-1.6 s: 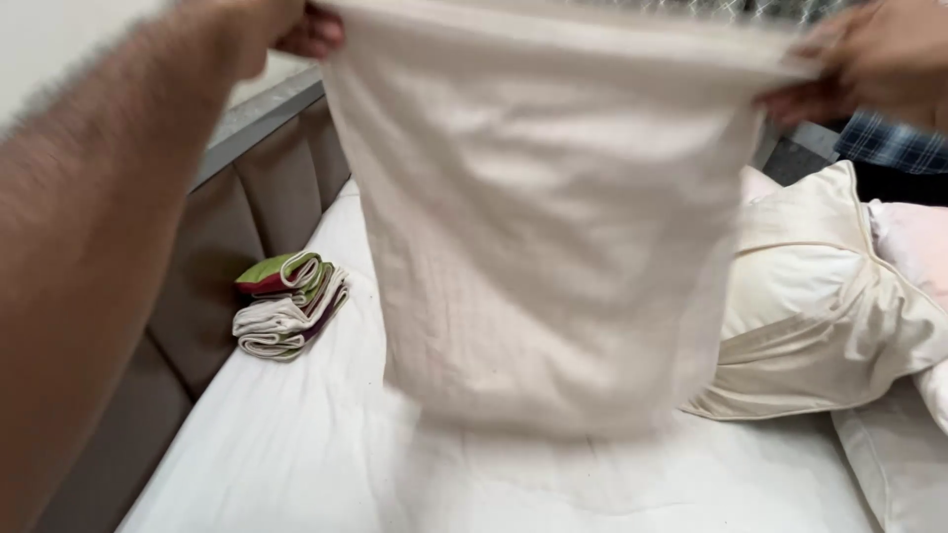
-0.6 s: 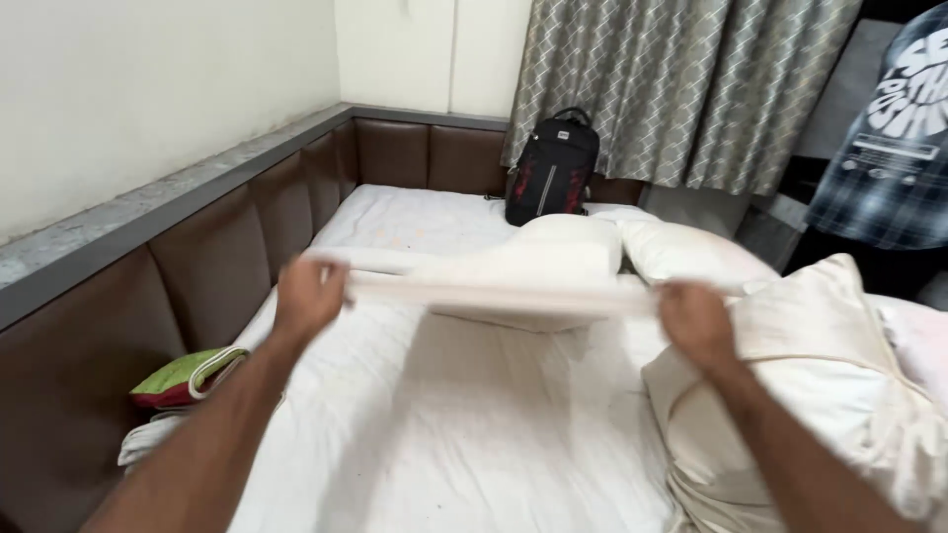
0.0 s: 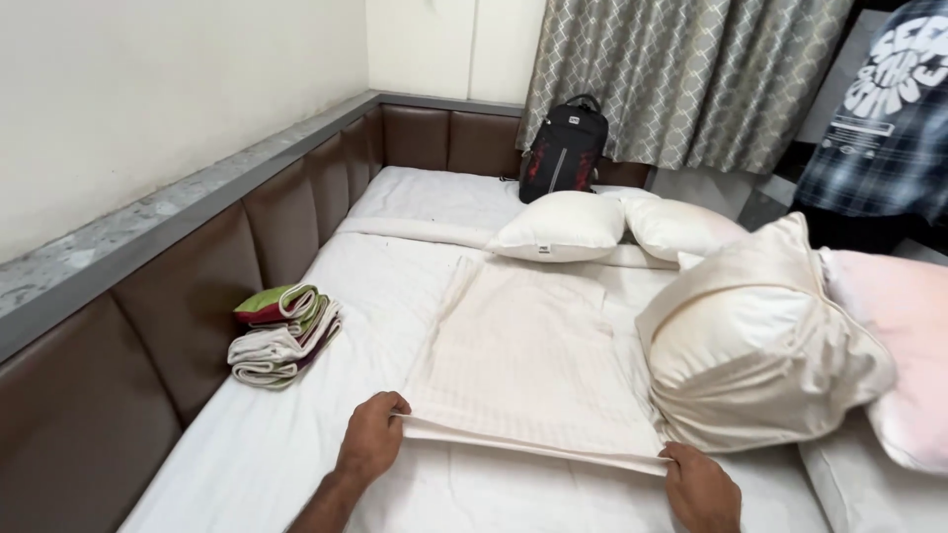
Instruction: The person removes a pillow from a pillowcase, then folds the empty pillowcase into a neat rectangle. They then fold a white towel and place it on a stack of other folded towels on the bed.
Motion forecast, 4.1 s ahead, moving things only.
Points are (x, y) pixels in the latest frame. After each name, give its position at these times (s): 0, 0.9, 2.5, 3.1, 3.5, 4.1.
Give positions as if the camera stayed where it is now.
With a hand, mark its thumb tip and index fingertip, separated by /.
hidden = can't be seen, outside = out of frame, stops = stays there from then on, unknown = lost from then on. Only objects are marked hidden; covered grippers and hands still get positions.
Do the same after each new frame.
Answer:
white towel: (526, 358) (536, 441) (527, 469) (526, 456) (528, 430) (522, 429)
left hand: (394, 422)/(401, 415) outside/(376, 510) outside (403, 403)/(391, 414) (420, 369)/(403, 385) (411, 367)/(411, 383)
right hand: (675, 462)/(665, 453) outside unknown

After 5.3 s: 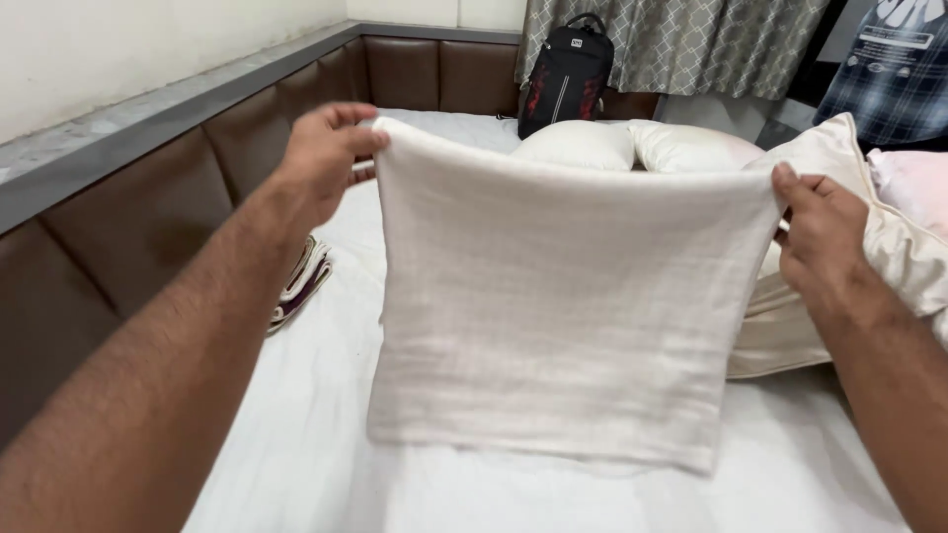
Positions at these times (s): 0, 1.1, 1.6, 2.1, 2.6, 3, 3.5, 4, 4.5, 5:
white towel: (560, 303) (526, 300) (544, 149) (537, 379) (535, 399) (544, 442) (523, 397) (517, 378) stops
left hand: (383, 137)/(379, 123) (345, 140)/(352, 144) (351, 80)/(360, 80) (377, 465)/(382, 461) (373, 493)/(379, 475) outside (362, 337)/(356, 342) (382, 321)/(370, 324) (464, 338)/(445, 308) (428, 371)/(401, 340)
right hand: (780, 171)/(785, 188) (748, 180)/(747, 176) (757, 124)/(763, 118) (727, 466)/(726, 459) (740, 498)/(741, 490) (776, 516)/(772, 509) (683, 349)/(697, 354) (636, 312)/(652, 318) (595, 348)/(598, 322) (610, 379)/(624, 351)

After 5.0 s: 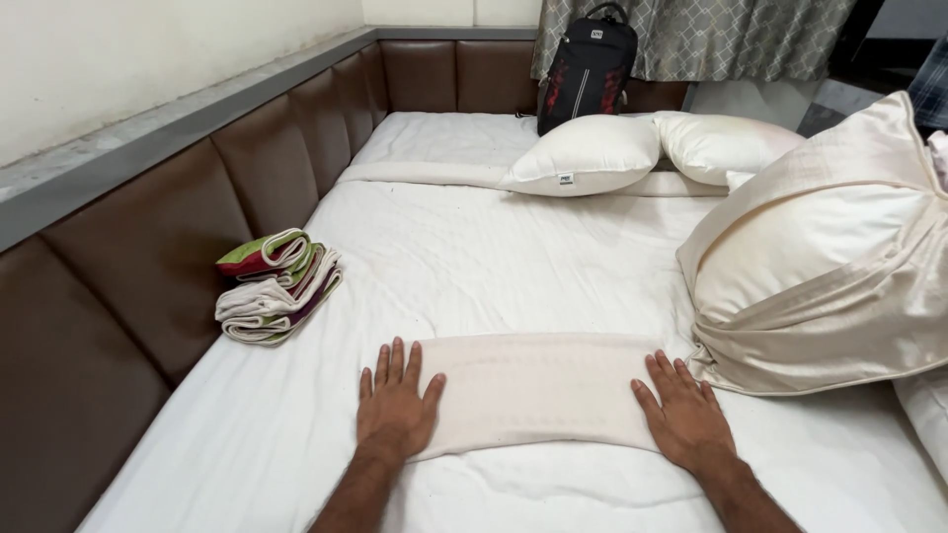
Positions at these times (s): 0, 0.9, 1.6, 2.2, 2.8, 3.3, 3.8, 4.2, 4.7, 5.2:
white towel: (536, 389) (536, 389) (543, 387) (546, 413) (548, 420) (549, 414) (533, 417) (533, 393) (530, 373) (535, 371)
left hand: (443, 378)/(416, 344) (420, 403)/(403, 376) (404, 408)/(397, 409) (395, 413)/(394, 431) (393, 424)/(386, 422) (401, 364)/(388, 386) (403, 365)/(403, 366) (395, 334)/(396, 334) (405, 317)/(403, 326) (424, 343)/(398, 342)
right hand: (638, 388)/(654, 358) (687, 413)/(699, 397) (708, 416)/(700, 428) (715, 416)/(710, 434) (718, 437)/(713, 441) (709, 387)/(694, 420) (666, 378)/(669, 381) (672, 354)/(665, 348) (659, 333)/(655, 340) (670, 357)/(665, 367)

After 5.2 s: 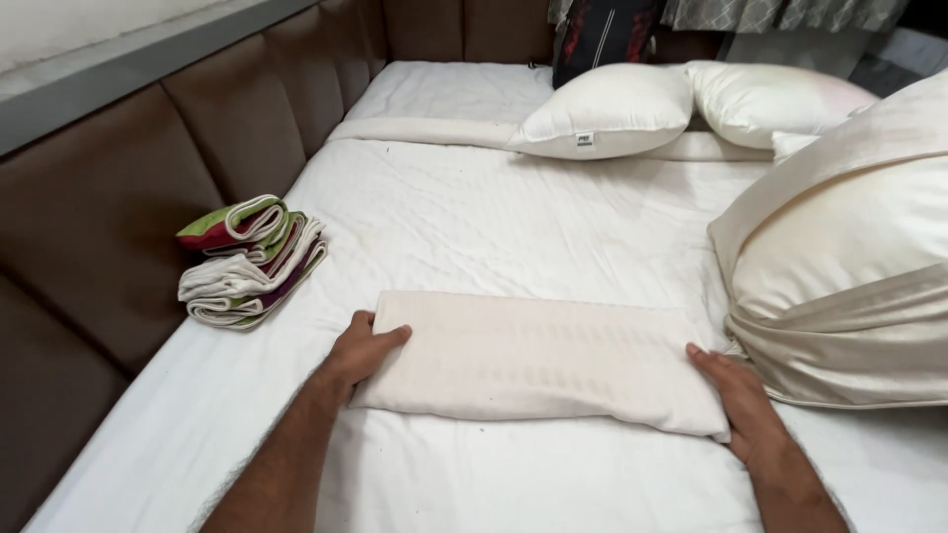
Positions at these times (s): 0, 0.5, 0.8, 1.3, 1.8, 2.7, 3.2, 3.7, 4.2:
white towel: (536, 360) (547, 361) (541, 379) (533, 369) (533, 369) (533, 369) (533, 369) (533, 368) (521, 364)
left hand: (409, 328)/(381, 322) (392, 353)/(372, 356) (397, 376)/(360, 366) (524, 381)/(505, 331) (444, 353)/(417, 314) (413, 357)/(388, 319) (408, 355)/(382, 320) (642, 400)/(620, 352) (703, 429)/(660, 351)
right hand: (692, 348)/(684, 356) (708, 392)/(709, 391) (713, 418)/(735, 409) (577, 397)/(585, 354) (643, 371)/(676, 343) (665, 379)/(690, 353) (677, 374)/(711, 362) (688, 353)/(698, 370) (708, 342)/(677, 353)

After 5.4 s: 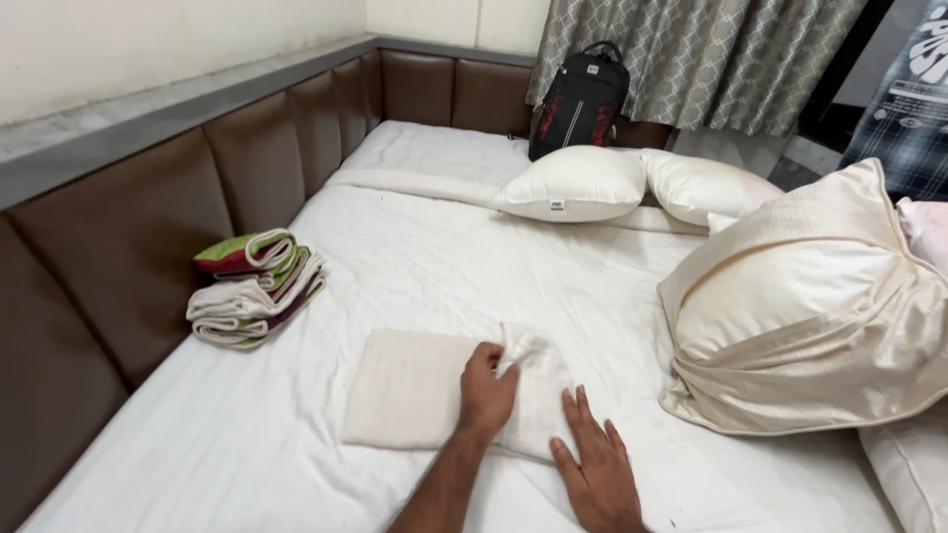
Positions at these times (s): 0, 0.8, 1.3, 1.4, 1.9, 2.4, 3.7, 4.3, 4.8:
white towel: (459, 392) (453, 386) (453, 386) (453, 386) (453, 386) (455, 389) (462, 386) (501, 390) (499, 391)
left hand: (519, 371)/(507, 362) (506, 376)/(484, 341) (506, 396)/(492, 356) (493, 395)/(478, 354) (405, 392)/(380, 362) (372, 395)/(334, 395) (390, 349)/(382, 333) (508, 372)/(476, 347) (502, 383)/(485, 341)
right hand: (557, 442)/(564, 394) (557, 439)/(566, 397) (553, 447)/(560, 404) (552, 447)/(561, 405) (551, 451)/(570, 413) (552, 456)/(570, 417) stops

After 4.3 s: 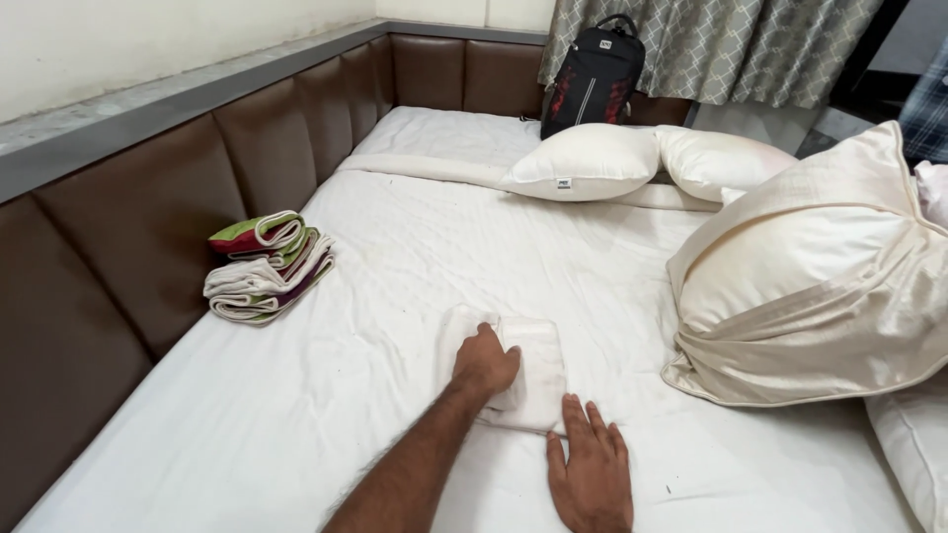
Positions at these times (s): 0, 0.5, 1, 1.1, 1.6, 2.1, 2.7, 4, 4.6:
white towel: (507, 370) (504, 371) (504, 371) (504, 371) (504, 370) (481, 357) (476, 361) (458, 380) (470, 384)
left hand: (513, 352)/(482, 329) (506, 363)/(490, 322) (514, 376)/(494, 336) (514, 376)/(494, 336) (512, 375)/(493, 337) (508, 386)/(491, 336) (453, 340)/(450, 338) (476, 333)/(473, 312) (450, 353)/(431, 333)
right hand: (553, 434)/(572, 399) (558, 436)/(573, 400) (561, 417)/(576, 393) (559, 408)/(576, 383) (538, 371)/(560, 368) (487, 362)/(504, 332) (450, 393)/(470, 343) (448, 393)/(461, 358) (472, 439)/(482, 402)

